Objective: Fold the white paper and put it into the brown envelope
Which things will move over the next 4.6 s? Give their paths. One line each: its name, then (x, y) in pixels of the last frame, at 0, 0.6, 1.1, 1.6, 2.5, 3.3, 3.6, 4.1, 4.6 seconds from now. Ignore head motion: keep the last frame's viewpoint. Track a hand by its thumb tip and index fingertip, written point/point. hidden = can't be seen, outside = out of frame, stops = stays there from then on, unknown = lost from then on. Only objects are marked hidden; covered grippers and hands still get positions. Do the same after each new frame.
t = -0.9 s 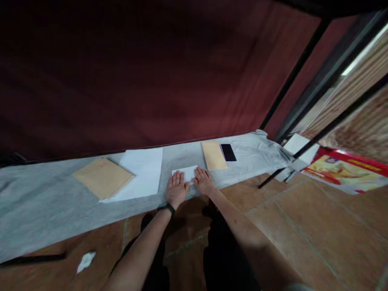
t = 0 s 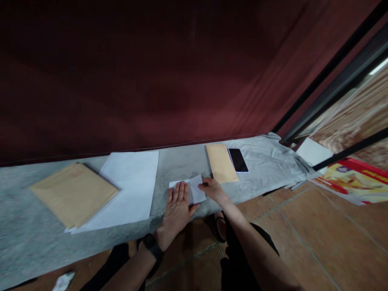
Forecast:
folded white paper: (187, 191) (181, 175) (189, 184) stops
left hand: (196, 203)/(188, 186) (183, 177)/(189, 175) (174, 189)/(171, 176) (173, 193)/(175, 186) (187, 192)/(182, 180) (215, 172)/(213, 174) (216, 174)/(214, 177) (216, 177)/(215, 180) (205, 185)/(205, 180)
right hand: (198, 186)/(200, 188) (197, 179)/(197, 179) (205, 182)/(201, 180) (202, 181)/(200, 174) (210, 174)/(209, 166) (239, 176)/(237, 175) (240, 176)/(238, 177) (240, 177)/(238, 179) (235, 176)/(233, 171)

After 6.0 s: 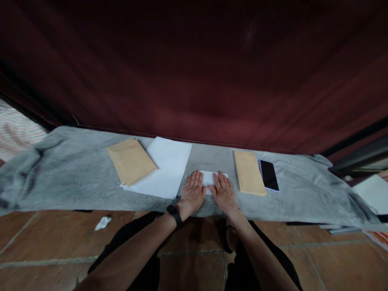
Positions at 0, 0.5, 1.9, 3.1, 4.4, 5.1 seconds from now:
brown envelope: (133, 161) (133, 161) (180, 180) (186, 179) (187, 184) (111, 159)
left hand: (205, 188)/(202, 175) (157, 174)/(153, 169) (191, 208)/(198, 174) (194, 199)/(201, 169) (190, 194)/(204, 173) (129, 164)/(117, 141)
right hand: (211, 188)/(215, 175) (212, 187)/(215, 175) (204, 186)/(201, 181) (205, 186)/(201, 180) unknown

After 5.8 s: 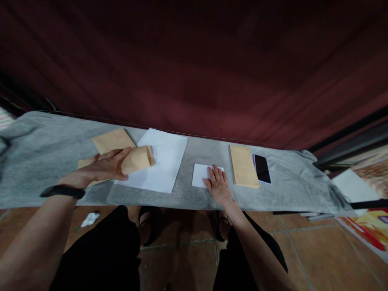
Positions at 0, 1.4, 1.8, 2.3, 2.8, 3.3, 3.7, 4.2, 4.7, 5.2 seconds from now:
left hand: (124, 173)/(129, 148) (168, 182)/(169, 174) (156, 168)/(155, 172) (160, 174)/(159, 176) (206, 178)/(205, 166) (209, 185)/(205, 170) (203, 184)/(201, 166) (144, 172)/(135, 146) stops
right hand: (206, 181)/(210, 169) (206, 181)/(210, 170) (206, 181)/(210, 170) (206, 181)/(210, 170) (204, 183)/(204, 171) (213, 180)/(215, 169) (215, 181)/(219, 171) (215, 181)/(218, 171) (210, 178)/(207, 170) (163, 166)/(159, 161)

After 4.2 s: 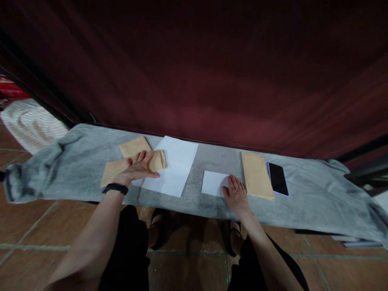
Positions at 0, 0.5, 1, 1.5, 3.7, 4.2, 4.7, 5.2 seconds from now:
folded white paper: (218, 184) (218, 184) (218, 184) (218, 184) (218, 184) (218, 184) (218, 183) (229, 168)
brown envelope: (133, 168) (132, 169) (131, 168) (125, 166) (203, 180) (186, 171) (183, 171) (184, 167)
left hand: (158, 176)/(152, 152) (157, 175)/(152, 151) (156, 177)/(152, 151) (156, 177)/(154, 150) (193, 186)/(208, 171) (181, 181)/(188, 157) (179, 181)/(185, 157) (182, 179)/(186, 154)
right hand: (225, 188)/(228, 178) (219, 185)/(217, 177) (175, 171)/(171, 166) (155, 160)/(155, 161) unknown

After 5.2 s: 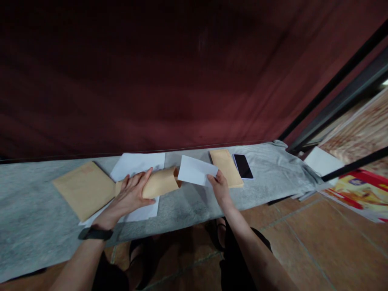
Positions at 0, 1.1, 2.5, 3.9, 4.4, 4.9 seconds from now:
brown envelope: (149, 185) (171, 182) (185, 173) (185, 174) (185, 177) (185, 179)
left hand: (152, 197)/(150, 169) (172, 196)/(173, 169) (179, 186)/(171, 163) (184, 185)/(182, 182) (179, 185)/(177, 176) (179, 186)/(175, 176)
right hand: (208, 176)/(208, 173) (194, 181)/(192, 185) (201, 177)/(202, 178) (197, 190)/(197, 186) (202, 187)/(201, 181) (187, 187)/(188, 174)

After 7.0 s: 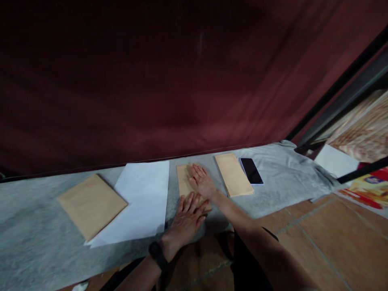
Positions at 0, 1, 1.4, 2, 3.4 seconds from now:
left hand: (203, 216)/(207, 201) (194, 205)/(198, 194) (199, 178)/(201, 169) (198, 198)/(201, 188) (203, 237)/(198, 210)
right hand: (191, 179)/(191, 169) (201, 218)/(198, 198) (201, 218)/(199, 197) (205, 215)/(197, 203) (204, 232)/(204, 209)

